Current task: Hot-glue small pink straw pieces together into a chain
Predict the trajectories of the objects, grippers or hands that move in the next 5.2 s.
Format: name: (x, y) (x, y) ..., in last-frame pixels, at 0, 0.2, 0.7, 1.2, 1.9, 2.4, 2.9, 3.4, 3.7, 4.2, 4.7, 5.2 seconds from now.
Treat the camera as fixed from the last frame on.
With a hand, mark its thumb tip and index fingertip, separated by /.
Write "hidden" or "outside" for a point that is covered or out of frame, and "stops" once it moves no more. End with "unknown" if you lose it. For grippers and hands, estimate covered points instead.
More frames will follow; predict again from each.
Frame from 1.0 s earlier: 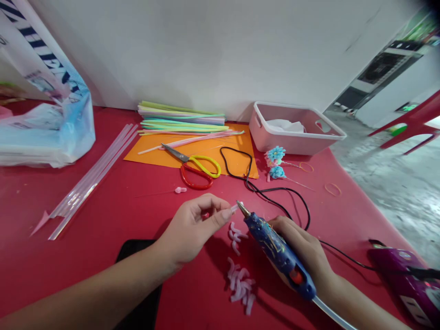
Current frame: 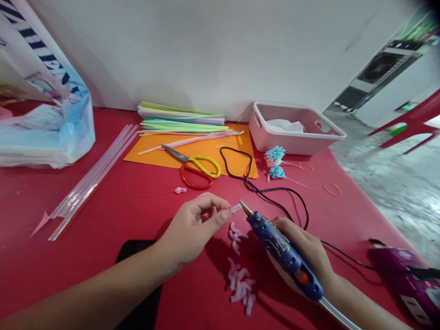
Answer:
right hand: (268, 244)/(269, 241) (268, 245)/(268, 241) (270, 245)/(269, 239) (270, 249)/(269, 245) (271, 250)/(272, 246) (274, 251)/(272, 243) (272, 242)/(271, 235) (264, 250)/(262, 241) (264, 247)/(261, 239) (266, 245)/(265, 240) (267, 244)/(267, 240) (262, 257)/(260, 243)

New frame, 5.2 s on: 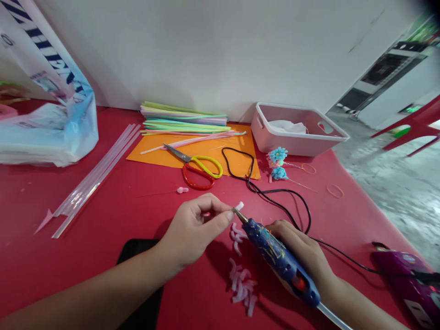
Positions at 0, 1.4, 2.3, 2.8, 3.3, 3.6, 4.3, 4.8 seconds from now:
blue hot glue gun: (280, 260) (283, 258) (282, 253) (285, 252) (285, 252) (284, 252) (286, 253) (283, 253)
right hand: (264, 258)/(262, 244) (268, 254)/(268, 245) (269, 245)/(269, 241) (270, 240)/(269, 238) (268, 244)/(269, 238) stops

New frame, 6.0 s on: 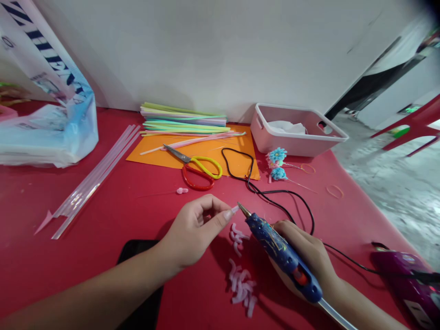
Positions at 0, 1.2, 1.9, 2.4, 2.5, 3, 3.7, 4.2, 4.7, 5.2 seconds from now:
blue hot glue gun: (282, 256) (282, 258) (280, 260) (282, 253) (284, 255) (281, 263) (283, 257) (293, 239) (311, 233) (321, 234)
small pink straw piece: (234, 209) (236, 208) (237, 208) (236, 208) (236, 209) (239, 209) (236, 209) (246, 220) (262, 261) (260, 251)
left hand: (234, 211)/(227, 220) (235, 211)/(228, 220) (236, 212)/(227, 222) (235, 212)/(227, 221) (236, 212)/(227, 221) (238, 216)/(228, 224) (235, 212)/(228, 222) (242, 223)/(234, 232) (254, 258)/(248, 263) (251, 251)/(251, 243)
right hand: (268, 248)/(268, 244) (268, 252)/(267, 245) (269, 250)/(267, 244) (270, 246)/(269, 243) (270, 247)/(269, 244) (266, 258)/(265, 247) (269, 248)/(269, 244) (271, 237)/(269, 232) (271, 259)/(266, 258) (272, 250)/(274, 247)

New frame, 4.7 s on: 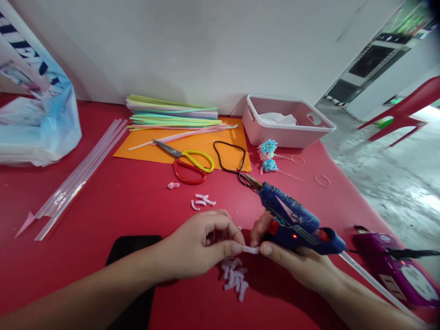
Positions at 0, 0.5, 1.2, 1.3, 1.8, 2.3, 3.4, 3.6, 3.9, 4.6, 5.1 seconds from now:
blue hot glue gun: (297, 220) (306, 220) (308, 221) (308, 221) (304, 221) (303, 221) (303, 242) (303, 249) (303, 254) (306, 260) (307, 258)
small pink straw piece: (251, 249) (249, 240) (250, 238) (250, 238) (252, 246) (253, 246) (238, 233) (238, 236) (241, 235) (241, 234) (243, 231)
left hand: (243, 247)/(238, 252) (241, 241)/(241, 233) (236, 235)/(241, 232) (237, 236)/(243, 234) (237, 239)/(243, 244) (241, 240)/(247, 243) (233, 224)/(236, 229) (233, 224)/(234, 229) (235, 228)/(231, 231) stops
right hand: (260, 247)/(255, 246) (261, 238)/(263, 235) (260, 240)/(261, 239) (261, 241)/(261, 239) (260, 248)/(266, 237) (260, 250)/(267, 238) (275, 244)/(273, 241) (275, 249)/(272, 245) (273, 257)/(267, 243) (277, 260)/(272, 252) (275, 261)/(270, 249)

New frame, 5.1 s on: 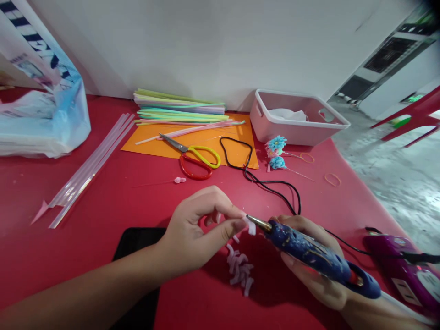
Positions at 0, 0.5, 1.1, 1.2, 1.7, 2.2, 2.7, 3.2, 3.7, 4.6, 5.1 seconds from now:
blue hot glue gun: (318, 256) (316, 255) (311, 254) (312, 255) (323, 252) (316, 245) (316, 248) (317, 252) (314, 247) (293, 239) (295, 237)
small pink straw piece: (252, 226) (249, 222) (245, 214) (245, 214) (242, 215) (245, 222) (246, 229) (245, 218) (237, 199) stops
left hand: (245, 224)/(239, 228) (244, 222)/(235, 231) (242, 217)/(230, 225) (243, 217)/(230, 226) (234, 209)/(237, 214) (232, 211)/(239, 215) (233, 213)/(241, 218) (234, 212)/(238, 215) (234, 207)/(224, 216) (238, 209)/(225, 217) (239, 210)/(225, 218)
right hand: (283, 257)/(278, 246) (279, 254)/(277, 245) (274, 251)/(279, 250) (279, 255)/(279, 249) (280, 244)/(283, 244) (290, 247)/(282, 238) (290, 247)/(287, 243) (293, 255)/(290, 247) (277, 236)/(282, 238) (269, 238)/(271, 234) (271, 233)/(269, 230)

